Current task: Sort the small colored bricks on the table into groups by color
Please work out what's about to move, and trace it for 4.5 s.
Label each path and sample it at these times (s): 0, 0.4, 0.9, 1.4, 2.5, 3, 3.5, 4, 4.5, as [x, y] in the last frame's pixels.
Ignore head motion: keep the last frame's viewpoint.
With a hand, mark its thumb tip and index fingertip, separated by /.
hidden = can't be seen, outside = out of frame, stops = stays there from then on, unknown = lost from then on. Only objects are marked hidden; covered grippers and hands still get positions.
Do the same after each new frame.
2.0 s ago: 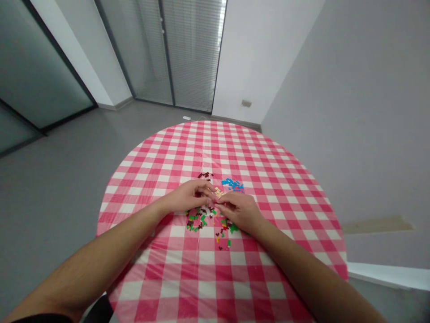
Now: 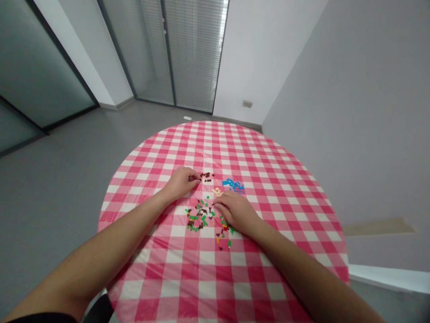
small dark brown brick: hidden hidden [217, 198] [215, 198] [198, 178] stops
small cream brick: hidden hidden hidden hidden hidden hidden [214, 210] [224, 196] [224, 197]
left hand: [199, 181]/[201, 181] [198, 182]/[200, 182] [215, 201]/[217, 200] [214, 200]/[217, 200] [199, 180]/[198, 184] stops
right hand: [216, 205]/[213, 207] [220, 198]/[218, 200] [219, 198]/[217, 199] [219, 200]/[216, 200] [223, 218]/[222, 222] [222, 217]/[221, 220] [224, 219]/[213, 214] [232, 203]/[225, 199] [248, 179]/[247, 177]

